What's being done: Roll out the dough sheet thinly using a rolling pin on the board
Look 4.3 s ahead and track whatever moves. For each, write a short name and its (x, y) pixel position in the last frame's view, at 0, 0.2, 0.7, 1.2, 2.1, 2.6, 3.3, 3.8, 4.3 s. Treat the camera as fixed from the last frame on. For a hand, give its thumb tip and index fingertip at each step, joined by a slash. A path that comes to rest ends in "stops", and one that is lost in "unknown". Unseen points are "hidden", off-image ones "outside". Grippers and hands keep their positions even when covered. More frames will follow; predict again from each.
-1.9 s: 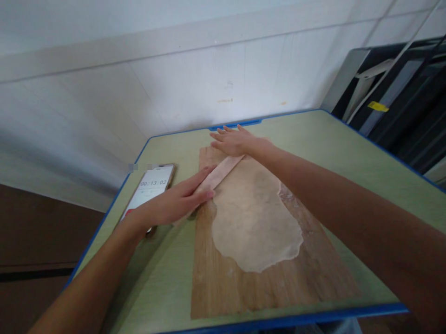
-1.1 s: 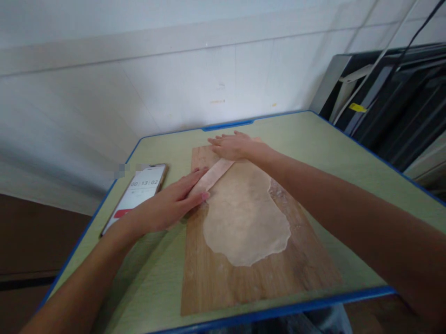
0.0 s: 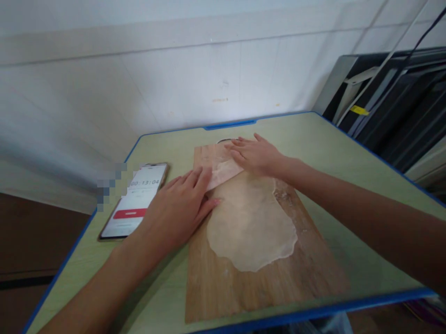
wooden rolling pin: (220, 174) (215, 168) (220, 173) (221, 174) (217, 172) (218, 173) (218, 173) (215, 173) (209, 170)
left hand: (217, 200)/(212, 174) (203, 184)/(197, 169) (217, 194)/(206, 176) (216, 194)/(207, 177) (211, 191)/(201, 182) (213, 195)/(203, 177) (216, 198)/(205, 178) (212, 198)/(203, 179) (204, 189)/(196, 179)
right hand: (232, 153)/(224, 146) (215, 143)/(212, 134) (232, 151)/(225, 143) (236, 159)/(230, 153) (227, 148)/(221, 142) (228, 152)/(222, 150) (228, 151)/(222, 147) (226, 154)/(221, 153) (218, 149)/(215, 151)

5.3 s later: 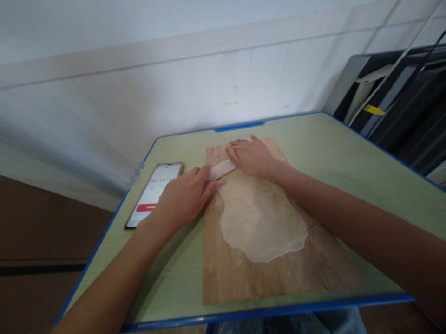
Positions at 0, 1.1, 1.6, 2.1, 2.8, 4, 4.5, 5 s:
wooden rolling pin: (220, 170) (233, 190) (223, 196) (226, 200) (227, 203) (246, 205) (260, 191) (254, 197)
left hand: (216, 183)/(208, 179) (242, 142)/(237, 152) (222, 153)/(227, 155) unknown
right hand: (233, 153)/(229, 153) (276, 248)/(242, 215) (251, 258)/(220, 230) (260, 263)/(224, 236) (240, 270)/(216, 246) (245, 293)/(221, 268) (250, 153)/(238, 153) (215, 170)/(201, 156)

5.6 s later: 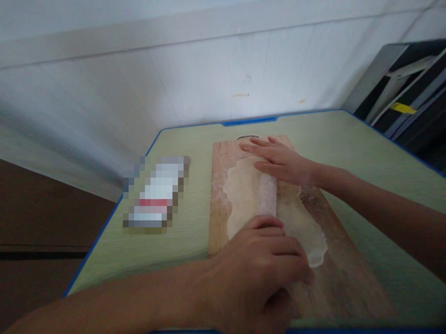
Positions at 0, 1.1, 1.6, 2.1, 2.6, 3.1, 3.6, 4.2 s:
wooden rolling pin: (268, 199) (254, 190) (247, 192) (254, 192) (251, 193) (251, 193) (252, 196) (246, 202)
left hand: (289, 301)/(307, 302) (274, 261)/(294, 225) (285, 267)/(303, 242) (288, 269)/(303, 250) (284, 267)/(303, 256) (291, 279)/(324, 259) (305, 287)/(312, 246) (305, 292)/(309, 247)
right hand: (255, 163)/(237, 148) (242, 154)/(225, 146) (230, 153)/(218, 140) (253, 155)/(231, 142) (246, 154)/(227, 147) (237, 153)/(221, 145) (231, 151)/(219, 145) (208, 156)/(210, 146)

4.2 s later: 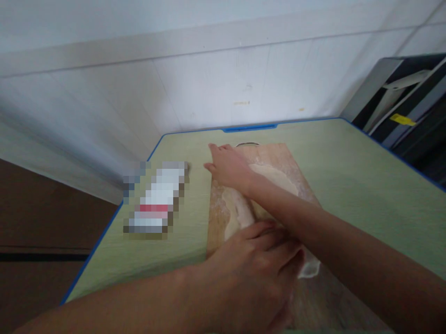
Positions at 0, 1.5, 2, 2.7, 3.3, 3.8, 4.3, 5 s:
left hand: (299, 303)/(305, 257) (304, 306)/(297, 265) (308, 309)/(297, 265) (305, 300)/(296, 265) (296, 288)/(287, 273) (296, 287)/(295, 267) (297, 288)/(297, 264) (292, 284)/(288, 270)
right hand: (209, 163)/(211, 153) (188, 170)/(199, 154) (195, 165)/(203, 156) (198, 166)/(203, 158) (204, 164)/(203, 157) (207, 165)/(203, 159) (204, 168)/(202, 156) (190, 174)/(192, 161)

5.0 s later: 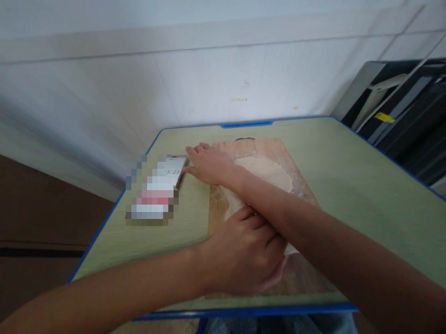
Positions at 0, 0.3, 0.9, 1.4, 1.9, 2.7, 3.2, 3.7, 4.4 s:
wooden rolling pin: (236, 200) (243, 196) (253, 203) (244, 212) (253, 209) (229, 193) (242, 192) (258, 194) (260, 188)
left hand: (288, 257)/(284, 247) (291, 259)/(290, 244) (321, 333)/(317, 264) outside/(304, 268) outside/(311, 265) outside/(274, 294) unknown
right hand: (190, 165)/(191, 153) (224, 154)/(209, 145) (235, 164)/(214, 152) (214, 168)/(201, 162) (215, 159)/(211, 153) (182, 183)/(182, 165) (208, 195)/(199, 178) (298, 253)/(260, 238) (262, 169)/(253, 155)

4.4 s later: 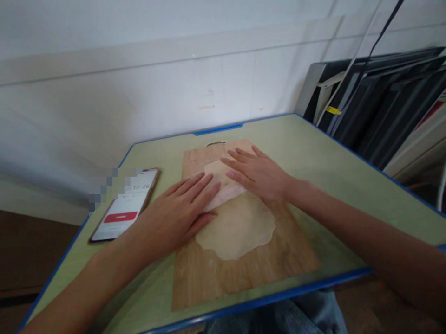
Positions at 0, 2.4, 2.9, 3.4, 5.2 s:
wooden rolling pin: (226, 192) (233, 198) (248, 202) (240, 200) (221, 217)
left hand: (217, 216)/(220, 185) (247, 252)/(242, 190) (270, 264)/(262, 204) (246, 266)/(247, 213) (214, 274)/(215, 228)
right hand: (225, 174)/(219, 160) (211, 165)/(205, 150) (239, 167)/(221, 159) (230, 168)/(215, 161) (184, 186)/(182, 168)

